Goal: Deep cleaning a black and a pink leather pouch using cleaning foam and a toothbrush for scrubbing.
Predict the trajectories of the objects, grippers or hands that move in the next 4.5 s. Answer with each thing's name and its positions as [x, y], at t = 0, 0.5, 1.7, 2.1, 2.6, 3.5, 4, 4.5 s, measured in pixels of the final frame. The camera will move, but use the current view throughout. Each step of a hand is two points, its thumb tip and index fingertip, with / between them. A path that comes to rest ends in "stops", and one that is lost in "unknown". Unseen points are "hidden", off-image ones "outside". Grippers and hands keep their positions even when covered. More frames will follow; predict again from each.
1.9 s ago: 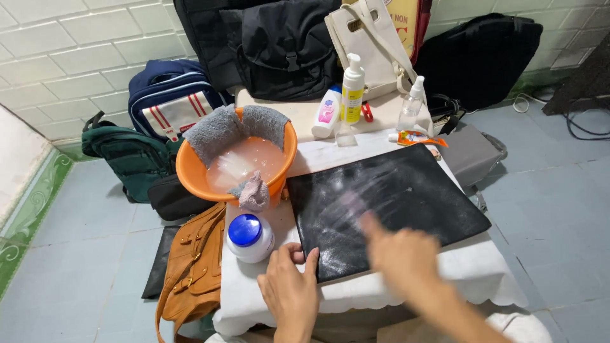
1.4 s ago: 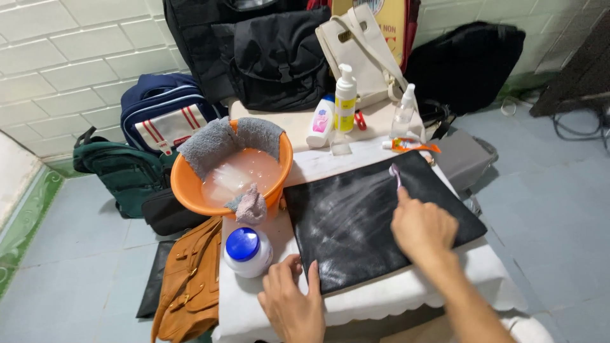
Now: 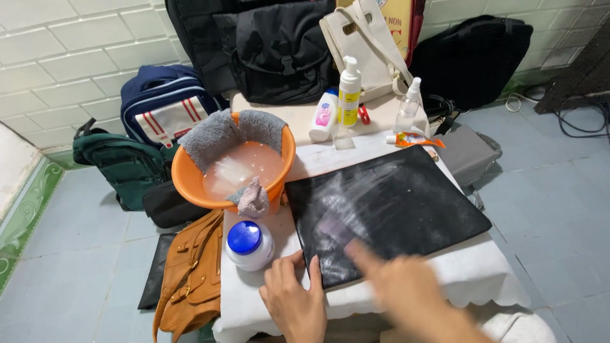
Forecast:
pink toothbrush: [341, 234] [369, 191] [419, 176] [418, 162] [394, 174] [434, 180] [411, 197] [410, 215]
right hand: [374, 267]/[367, 236] [381, 230]/[372, 207] [423, 210]/[419, 193] [415, 193]/[417, 184] [391, 200]/[393, 186] [430, 219]/[434, 203] [413, 232]/[418, 217] [412, 250]/[422, 284]

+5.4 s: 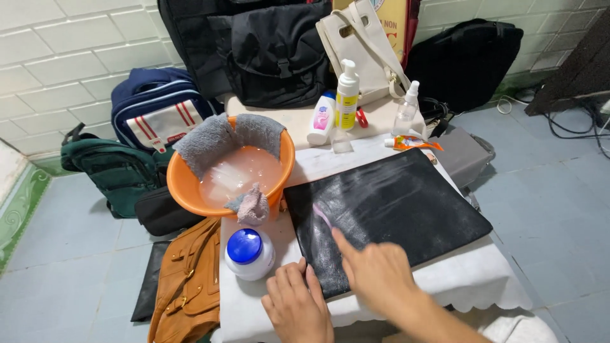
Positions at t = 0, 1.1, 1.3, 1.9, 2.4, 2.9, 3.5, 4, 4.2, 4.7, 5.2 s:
pink toothbrush: [325, 219] [386, 214] [346, 263] [401, 205] [337, 241] [324, 260] [403, 189] [409, 166] [351, 187] [306, 208] [318, 219]
right hand: [347, 266]/[339, 235] [401, 267]/[397, 234] [391, 302]/[379, 261] [406, 248]/[404, 226] [368, 283]/[366, 253] [365, 302]/[349, 265] [415, 228]/[413, 203] [408, 199]/[409, 188] [366, 221]/[365, 195] [331, 243]/[327, 220] [345, 266]/[340, 229]

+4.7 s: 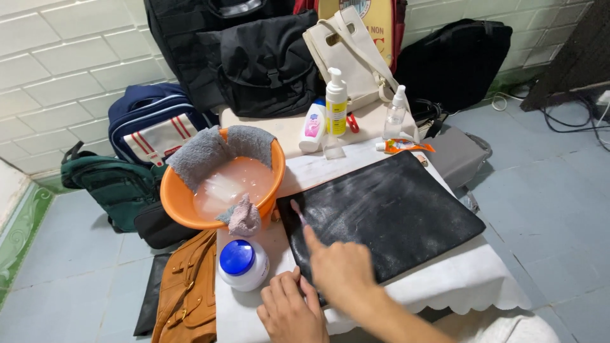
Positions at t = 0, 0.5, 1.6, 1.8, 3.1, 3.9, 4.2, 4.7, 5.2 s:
pink toothbrush: [301, 216] [313, 227] [420, 168] [417, 189] [462, 210] [459, 214] [431, 177] [421, 191] [378, 224]
right hand: [326, 250]/[322, 227] [341, 273]/[334, 236] [432, 203]/[427, 181] [435, 220]/[428, 198] [486, 253]/[476, 225] [492, 250]/[476, 231] [455, 205]/[446, 192] [426, 231]/[422, 214] [389, 265]/[394, 256]

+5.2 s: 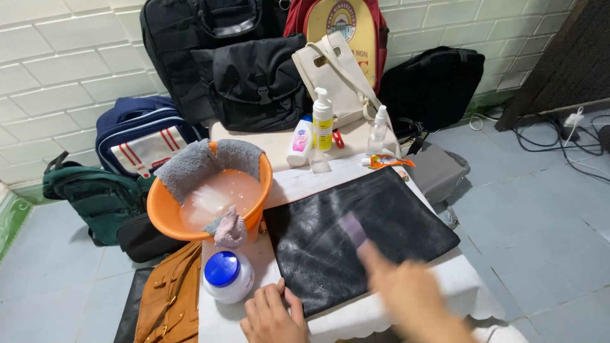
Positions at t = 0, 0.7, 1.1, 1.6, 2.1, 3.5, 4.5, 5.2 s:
pink toothbrush: [356, 233] [387, 201] [372, 211] [412, 196] [405, 198] [412, 201] [410, 224] [422, 253]
left hand: [286, 295]/[282, 290] [284, 296]/[281, 288] [284, 297]/[281, 288] [283, 295]/[279, 288] [282, 297]/[279, 288] [284, 299]/[281, 290] [281, 295]/[278, 288] [305, 261]/[297, 247]
right hand: [367, 273]/[372, 264] [402, 236]/[397, 219] [402, 239]/[389, 215] [418, 236]/[417, 217] [414, 237]/[412, 212] [419, 238]/[420, 230] [420, 268]/[416, 242] [444, 282]/[440, 302]

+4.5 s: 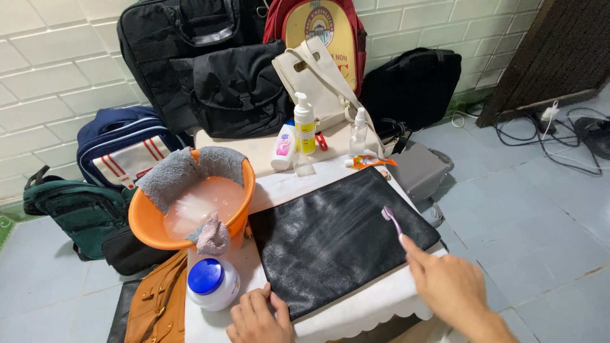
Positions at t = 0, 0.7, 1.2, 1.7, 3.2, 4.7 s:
pink toothbrush: [396, 224] [408, 253] [394, 274] [459, 239] [375, 229] [355, 264]
left hand: [271, 300]/[269, 293] [294, 264]/[285, 250] [297, 262]/[289, 248] [297, 263]/[289, 250] [324, 230]/[308, 210] [326, 230]/[310, 213]
right hand: [406, 267]/[403, 242] [429, 280]/[427, 300] [416, 304]/[417, 315] [472, 274]/[473, 301] [400, 257]/[392, 231] [386, 295]/[379, 262]

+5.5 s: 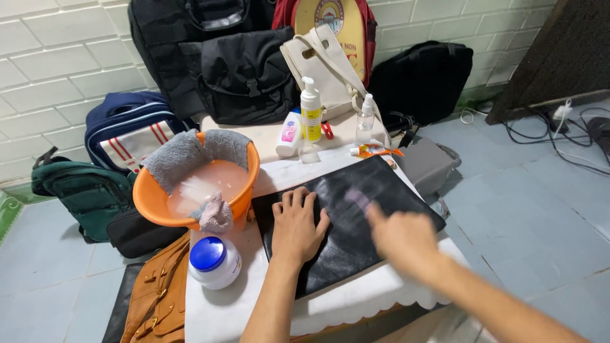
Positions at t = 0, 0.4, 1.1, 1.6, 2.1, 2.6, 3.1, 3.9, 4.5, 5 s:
pink toothbrush: [362, 201] [385, 172] [388, 179] [397, 228] [384, 219] [326, 246] [413, 199] [406, 218] [383, 221] [409, 216]
left hand: [324, 214]/[314, 197] [326, 214]/[316, 199] [326, 215]/[311, 198] [342, 252]/[313, 220] [319, 293]/[303, 263] [304, 292]/[294, 264] [305, 297]/[291, 270] [306, 297]/[291, 271] [308, 282]/[294, 268] [308, 245]/[300, 229]
right hand: [387, 228]/[380, 206] [393, 199]/[390, 184] [395, 206]/[394, 188] [415, 263]/[413, 237] [401, 250]/[398, 228] [356, 264]/[351, 240] [410, 231]/[418, 230] [423, 258]/[417, 227] [399, 253]/[397, 231] [421, 245]/[416, 229]

